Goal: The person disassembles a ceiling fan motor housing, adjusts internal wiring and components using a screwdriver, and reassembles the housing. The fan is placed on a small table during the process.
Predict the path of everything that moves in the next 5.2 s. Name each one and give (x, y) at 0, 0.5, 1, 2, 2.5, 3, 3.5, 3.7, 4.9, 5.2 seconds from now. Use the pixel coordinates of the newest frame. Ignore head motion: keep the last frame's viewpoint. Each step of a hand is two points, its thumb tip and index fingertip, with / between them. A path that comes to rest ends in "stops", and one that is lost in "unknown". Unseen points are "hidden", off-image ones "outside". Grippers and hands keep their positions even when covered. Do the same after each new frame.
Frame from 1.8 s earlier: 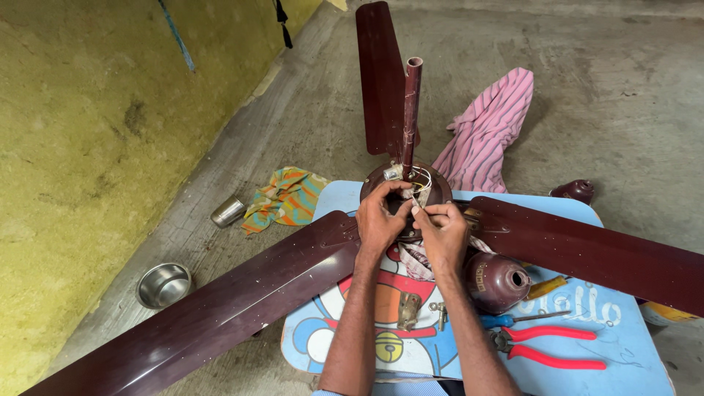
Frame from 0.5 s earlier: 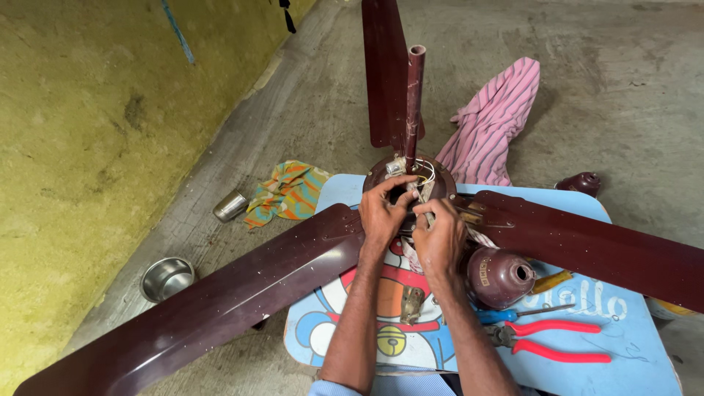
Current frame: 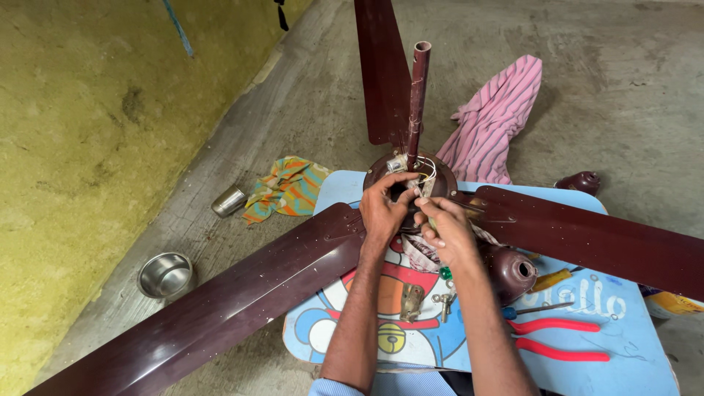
small tester screwdriver: (430, 218) (426, 201) (426, 203) (442, 213) (434, 213) (439, 207) (435, 211) (434, 208) (428, 202) (437, 209)
right hand: (422, 201)/(418, 204) (421, 199)/(430, 193) (430, 210)/(434, 196) (431, 204)/(436, 201) (429, 209)/(429, 197) (434, 194)/(444, 186) (429, 211)/(437, 194) (423, 203)/(440, 192) (432, 192)/(441, 188) (426, 202)/(449, 187)

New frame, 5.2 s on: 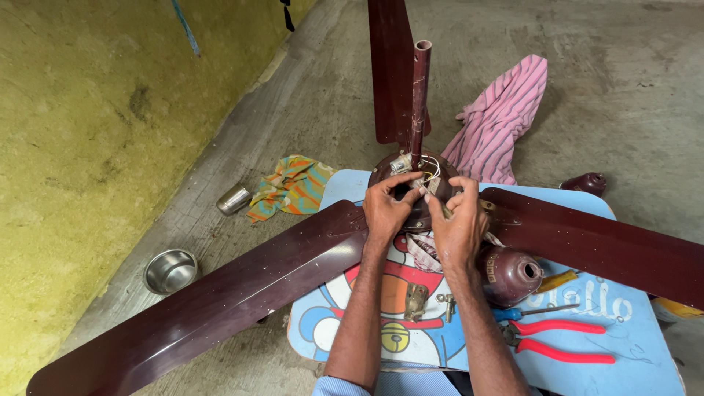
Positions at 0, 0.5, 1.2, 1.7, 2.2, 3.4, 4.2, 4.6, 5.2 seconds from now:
small tester screwdriver: (441, 206) (438, 205) (443, 205) (440, 205) (443, 207) (444, 208) (441, 206) (453, 205) (442, 185)
left hand: (424, 190)/(418, 172) (423, 190)/(417, 172) (422, 189)/(417, 172) (422, 189)/(415, 171) (422, 189)/(416, 172) (422, 189)/(416, 172) (423, 189)/(417, 172) (421, 188)/(417, 171) (409, 189)/(409, 173)
right hand: (430, 198)/(453, 184) (428, 199)/(445, 187) (429, 196)/(452, 180) (431, 199)/(447, 179) (430, 196)/(445, 183) (436, 196)/(444, 184) (430, 198)/(442, 188) (443, 200)/(450, 195) (429, 185)/(432, 178)

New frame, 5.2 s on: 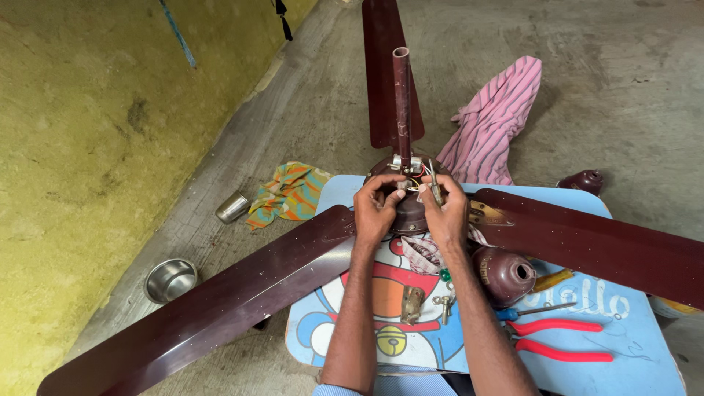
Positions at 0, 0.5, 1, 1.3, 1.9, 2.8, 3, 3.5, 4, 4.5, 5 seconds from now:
small tester screwdriver: (436, 188) (427, 194) (420, 191) (420, 190) (422, 184) (428, 188) (434, 191) (434, 196) (446, 191) (445, 186) (442, 185)

